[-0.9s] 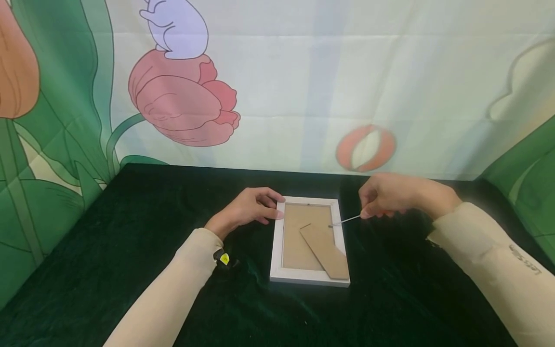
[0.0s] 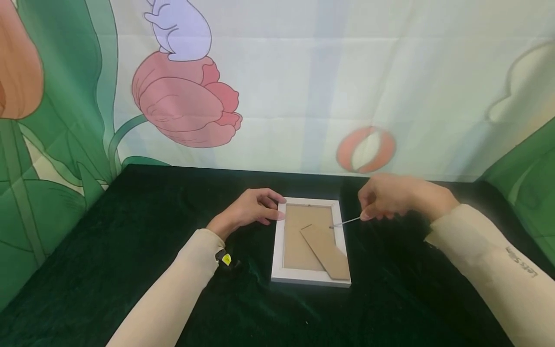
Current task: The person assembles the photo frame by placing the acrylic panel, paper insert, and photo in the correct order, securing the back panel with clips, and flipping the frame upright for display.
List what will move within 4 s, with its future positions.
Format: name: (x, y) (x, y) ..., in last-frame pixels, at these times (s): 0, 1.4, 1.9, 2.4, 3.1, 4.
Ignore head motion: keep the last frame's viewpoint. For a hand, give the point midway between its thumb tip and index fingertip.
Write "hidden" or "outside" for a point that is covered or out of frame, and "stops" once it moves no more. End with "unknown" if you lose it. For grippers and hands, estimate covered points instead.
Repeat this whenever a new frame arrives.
small orange-handled screwdriver: (358, 218) (338, 203) (342, 212) stops
right hand: (356, 214) (338, 206) (340, 210) stops

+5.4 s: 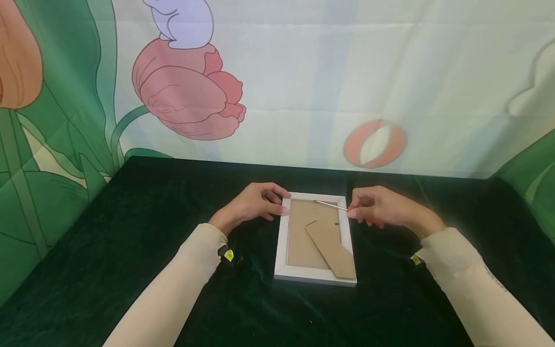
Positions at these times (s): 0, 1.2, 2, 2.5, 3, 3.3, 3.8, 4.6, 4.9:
small orange-handled screwdriver: (345, 209) (346, 209) (345, 208) (345, 209) (345, 211) (345, 211) (341, 209) (326, 219) (322, 222)
right hand: (345, 212) (345, 212) (344, 213) (344, 214) (343, 214) (344, 212) (337, 210) (326, 220) (322, 222)

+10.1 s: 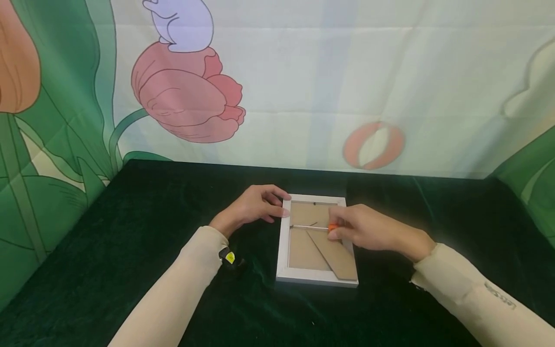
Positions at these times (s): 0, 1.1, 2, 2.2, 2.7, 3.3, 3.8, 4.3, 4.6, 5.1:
small orange-handled screwdriver: (327, 228) (326, 228) (335, 234) (338, 241) (345, 258) (347, 263) stops
right hand: (326, 231) (327, 231) (332, 233) (335, 239) (343, 253) (345, 258) (345, 260) (344, 264) stops

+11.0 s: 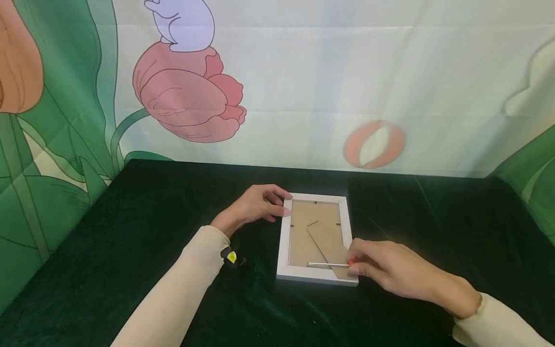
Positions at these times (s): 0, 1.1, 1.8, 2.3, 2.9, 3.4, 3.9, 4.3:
small orange-handled screwdriver: (348, 265) (348, 265) (347, 264) (346, 262) (345, 262) (345, 261) (347, 262) (349, 242)
right hand: (342, 263) (342, 263) (343, 263) (343, 260) (343, 260) (342, 258) (343, 258) (346, 239)

